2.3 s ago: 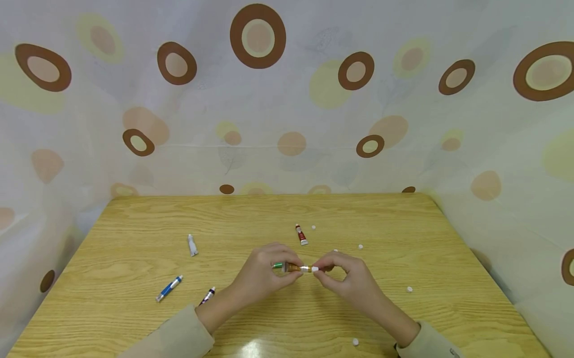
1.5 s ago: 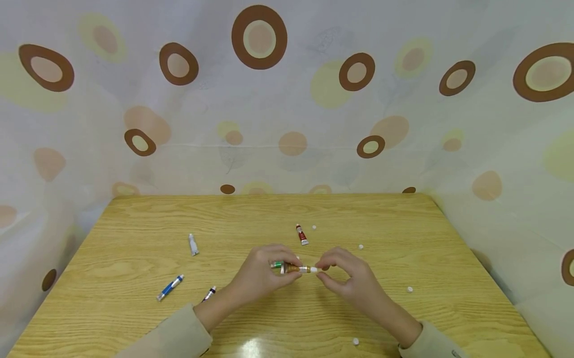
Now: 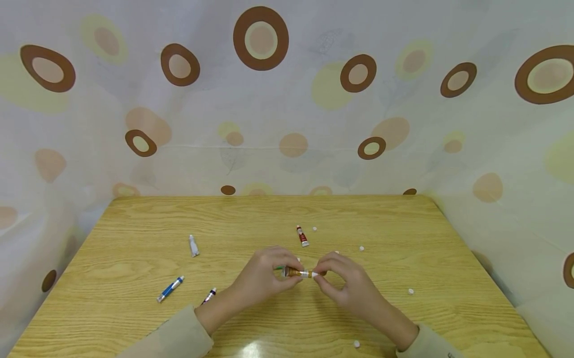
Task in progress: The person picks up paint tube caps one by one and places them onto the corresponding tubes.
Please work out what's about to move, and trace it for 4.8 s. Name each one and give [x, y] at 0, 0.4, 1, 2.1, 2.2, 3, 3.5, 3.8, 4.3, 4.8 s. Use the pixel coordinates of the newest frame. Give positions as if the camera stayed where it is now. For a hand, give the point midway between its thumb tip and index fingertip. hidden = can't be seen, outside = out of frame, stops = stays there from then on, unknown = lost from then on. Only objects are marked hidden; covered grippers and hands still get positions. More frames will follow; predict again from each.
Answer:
ochre paint tube: [298, 273] [298, 272] [297, 277] [296, 277] [296, 276] [291, 272] stops
small white cap: [315, 274] [315, 273] [313, 277] [312, 277] [312, 276] [304, 272] [298, 269] stops
left hand: [309, 273] [309, 272] [307, 277] [307, 276] [306, 276] [299, 273] [295, 269] stops
right hand: [319, 273] [320, 272] [319, 274] [317, 275] [317, 274] [324, 278] [330, 289] [335, 297] [342, 323] [350, 344]

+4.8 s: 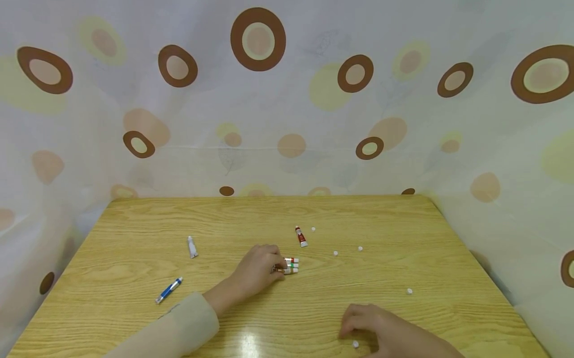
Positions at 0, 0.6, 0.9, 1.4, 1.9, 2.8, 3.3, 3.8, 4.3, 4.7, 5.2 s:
dark purple paint tube: [205, 303] [205, 303] [205, 303] [205, 303] [205, 303] [205, 303] [205, 303] [203, 308] [205, 301] [206, 303] [222, 298]
small white cap: [355, 344] [356, 346] [356, 346] [352, 339] [346, 318] [343, 304] [341, 299] [340, 297] stops
left hand: [293, 270] [293, 271] [293, 271] [293, 268] [276, 255] [243, 267] [232, 278] [227, 290] [223, 298] [223, 299] [239, 291]
right hand: [349, 344] [351, 347] [351, 347] [348, 340] [345, 317] [343, 302] [342, 296] [342, 295] stops

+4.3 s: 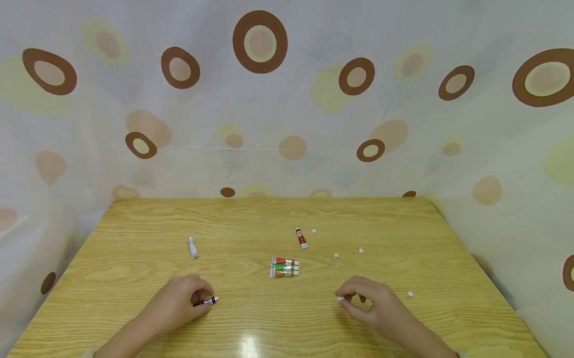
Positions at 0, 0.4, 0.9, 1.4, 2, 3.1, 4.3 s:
dark purple paint tube: [205, 302] [206, 302] [223, 296] [248, 289] [276, 290] [291, 289] [289, 287]
small white cap: [340, 298] [339, 299] [337, 297] [329, 295] [313, 290] [308, 289] [307, 287]
left hand: [223, 299] [224, 300] [240, 292] [262, 288] [289, 287] [302, 287] [301, 285]
right hand: [341, 295] [342, 295] [339, 294] [332, 293] [318, 287] [313, 286] [310, 283]

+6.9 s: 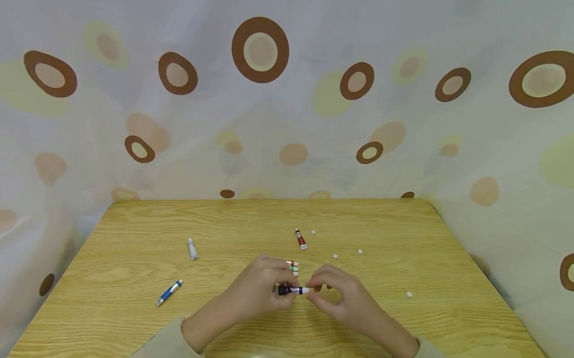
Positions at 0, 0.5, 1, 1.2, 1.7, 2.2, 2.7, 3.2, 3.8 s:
dark purple paint tube: [291, 290] [291, 290] [291, 290] [292, 290] [294, 288] [302, 286] [289, 281] stops
small white cap: [306, 290] [307, 290] [308, 290] [308, 290] [309, 288] [309, 286] [302, 280] stops
right hand: [313, 288] [313, 288] [312, 287] [313, 285] [314, 286] [313, 284] [320, 278] [333, 273] [353, 272]

